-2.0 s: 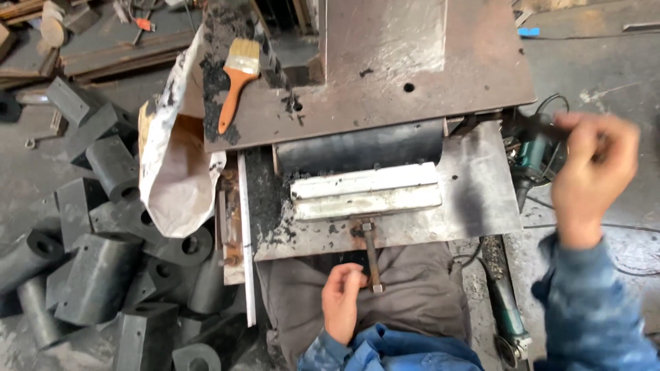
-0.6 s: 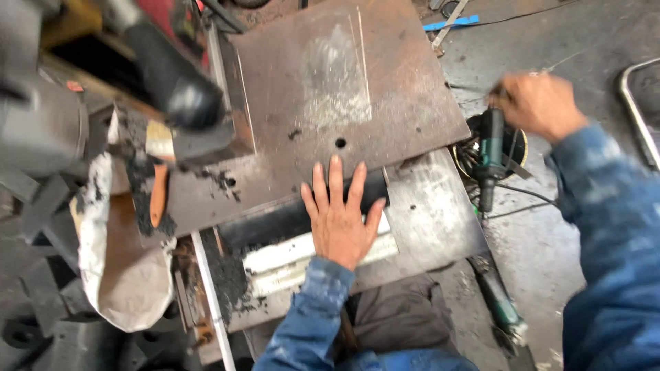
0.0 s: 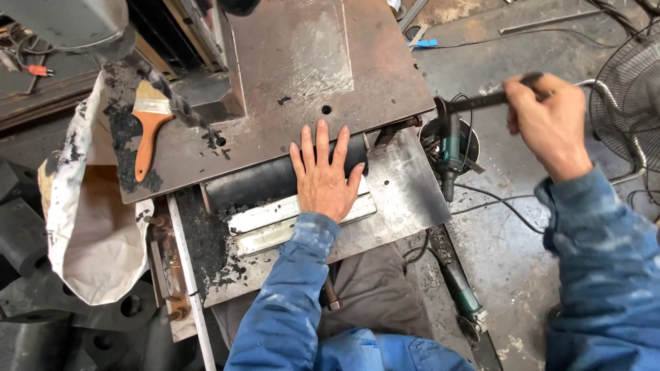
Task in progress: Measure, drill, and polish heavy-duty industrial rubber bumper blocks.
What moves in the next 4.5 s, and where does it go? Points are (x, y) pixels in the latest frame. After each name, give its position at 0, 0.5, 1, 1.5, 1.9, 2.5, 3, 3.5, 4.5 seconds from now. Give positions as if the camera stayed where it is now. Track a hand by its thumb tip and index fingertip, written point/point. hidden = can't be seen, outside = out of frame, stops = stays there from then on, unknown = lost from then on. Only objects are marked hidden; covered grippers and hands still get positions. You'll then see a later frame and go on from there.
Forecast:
open-end steel wrench: (487, 100) (460, 71) (446, 52) (454, 143) (449, 156) (399, 155) (385, 140) stops
right hand: (510, 85)/(506, 93) (475, 49)/(477, 57) (447, 26)/(450, 34) (471, 147)/(476, 153) (466, 187)/(470, 178) (412, 161)/(410, 160) (417, 120)/(412, 132) (418, 120)/(413, 119) (422, 110)/(414, 112)

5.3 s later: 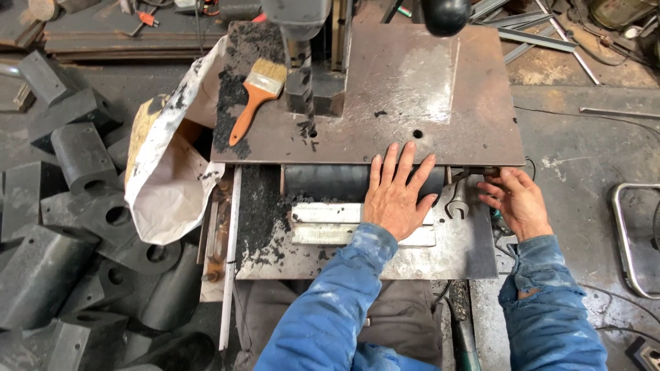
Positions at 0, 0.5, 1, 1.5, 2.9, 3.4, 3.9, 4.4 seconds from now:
large welded square-tube spacer: (349, 225) (375, 215) (387, 211) (414, 221) (539, 145) (497, 69) stops
dark hex clamping bolt: (481, 171) (486, 155) stops
left hand: (434, 197)/(433, 156) (360, 221)/(336, 197) (338, 222)/(322, 210) (361, 233)/(348, 218) (364, 237)/(354, 221) (369, 237)/(360, 223) (371, 240)/(360, 228) (383, 251)/(368, 225)
right hand: (503, 174)/(500, 169) (438, 237)/(446, 217) (462, 224)/(465, 214) (487, 240)/(496, 229) (544, 205)/(561, 165) (425, 108)/(439, 81) (288, 151)/(302, 121) (253, 145)/(269, 114)

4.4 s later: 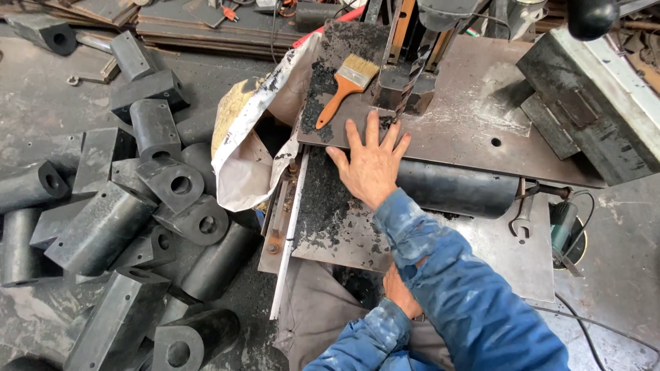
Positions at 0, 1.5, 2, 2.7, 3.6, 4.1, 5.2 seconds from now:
open-end steel wrench: (524, 211) (524, 211) (524, 211) (524, 211) (526, 194) (534, 217) (534, 217)
small plate with square tube: (523, 189) (502, 187) (514, 221) (488, 136) (487, 118) stops
black rubber bumper block: (438, 188) (438, 188) (438, 188) (438, 188) (438, 188) (438, 188) (501, 229)
left hand: (443, 276)/(427, 247) (428, 261)/(417, 247) (432, 259)/(421, 244) (434, 261)/(423, 247) (435, 259)/(425, 245) (435, 259)/(427, 245) (443, 270)/(412, 239)
right hand: (331, 152)/(350, 123) (517, 186)/(528, 172) (514, 237)/(519, 213) (487, 147)/(494, 114) (510, 216)/(530, 201) (513, 221)/(535, 210) (557, 274)/(546, 266)

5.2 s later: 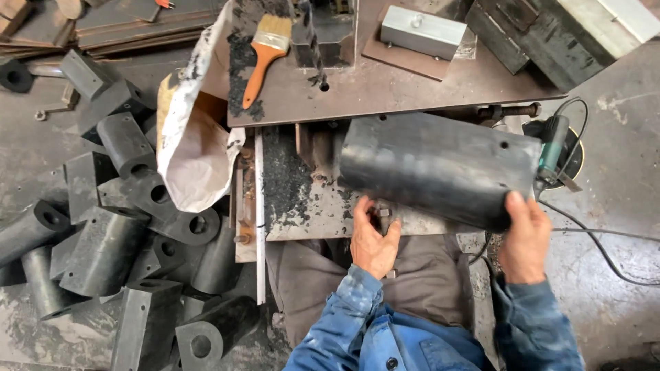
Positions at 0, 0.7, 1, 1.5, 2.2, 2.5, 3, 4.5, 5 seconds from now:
black rubber bumper block: (438, 168) (486, 210) (514, 209) (511, 211) (508, 209) (490, 224) (497, 216) stops
white measuring tape strip: (260, 216) (260, 216) (260, 216) (260, 216) (260, 216) (260, 216) (253, 219) (491, 187) (484, 187)
left hand: (397, 221)/(364, 196) (534, 252)/(540, 194) (404, 169)/(383, 148) (431, 213)/(403, 188) (446, 232)/(406, 200) (401, 249)/(381, 221) (277, 278)/(256, 273) (403, 223)/(405, 213) (401, 211)/(399, 202)
right hand: (513, 197)/(504, 191) (567, 262)/(551, 250) (582, 276)/(563, 253) (610, 250)/(586, 260) (491, 230)/(502, 196) (541, 198)/(555, 173) (376, 276)/(372, 246) (613, 158)/outside (605, 164)/(642, 145)

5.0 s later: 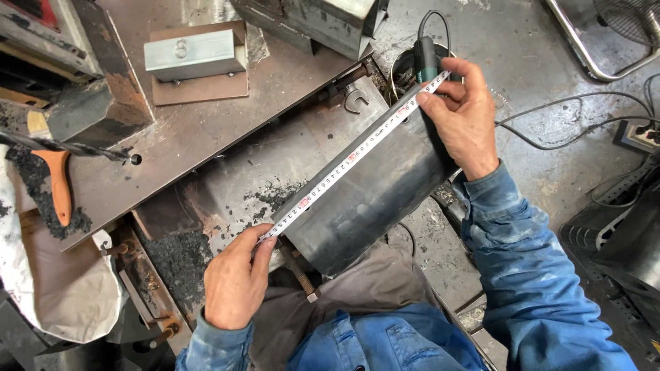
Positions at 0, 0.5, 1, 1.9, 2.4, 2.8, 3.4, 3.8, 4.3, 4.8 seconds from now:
white measuring tape strip: (351, 160) (353, 159) (354, 164) (348, 160) (346, 164) (343, 163) (340, 166) (340, 172) stops
left hand: (269, 240)/(267, 230) (271, 236)/(268, 229) (270, 239)/(268, 230) (247, 249)/(248, 241) (246, 248)/(247, 240) (246, 249)/(247, 241) (256, 244)/(255, 233) (257, 245)/(254, 233) (255, 245)/(252, 233) (251, 246)/(249, 234)
right hand: (425, 96)/(444, 63) (434, 92)/(443, 67) (444, 93)/(449, 68) (430, 101)/(415, 102) (429, 105)/(433, 82) (429, 95)/(435, 73) (425, 95)/(433, 71) (432, 100)/(441, 77) (432, 103)/(440, 82) (418, 102)/(424, 80)

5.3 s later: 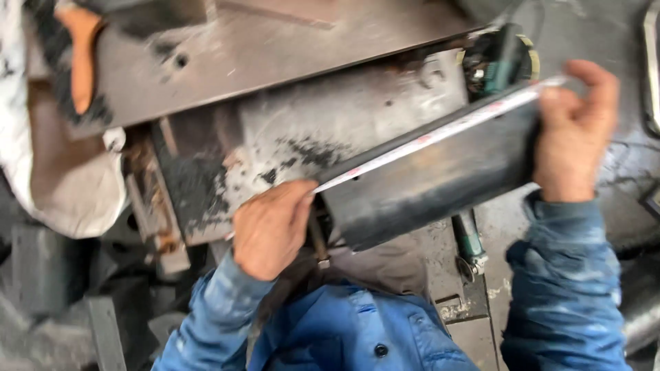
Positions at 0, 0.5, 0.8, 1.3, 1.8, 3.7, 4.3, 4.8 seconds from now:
black rubber bumper block: (433, 175) (433, 175) (433, 175) (433, 175) (421, 168) (428, 217) (500, 204) (512, 188)
white measuring tape strip: (428, 139) (426, 141) (429, 137) (184, 173) (172, 208) hidden (235, 207) (235, 207)
green straight die grinder: (502, 62) (502, 62) (502, 62) (502, 62) (502, 62) (512, 124) (554, 123) outside
left hand: (305, 198)/(308, 186) (306, 195)/(307, 186) (307, 192)/(308, 186) (216, 290)/(213, 281) (224, 298)/(227, 292) (382, 215)/(373, 166) (462, 204)/(447, 152) (459, 181)/(446, 151)
right hand: (543, 96)/(568, 73) (543, 100)/(565, 79) (547, 101)/(566, 80) (456, 128)/(460, 130) (354, 178)/(356, 170) (516, 173)/(536, 177) (543, 167)/(536, 176) outside

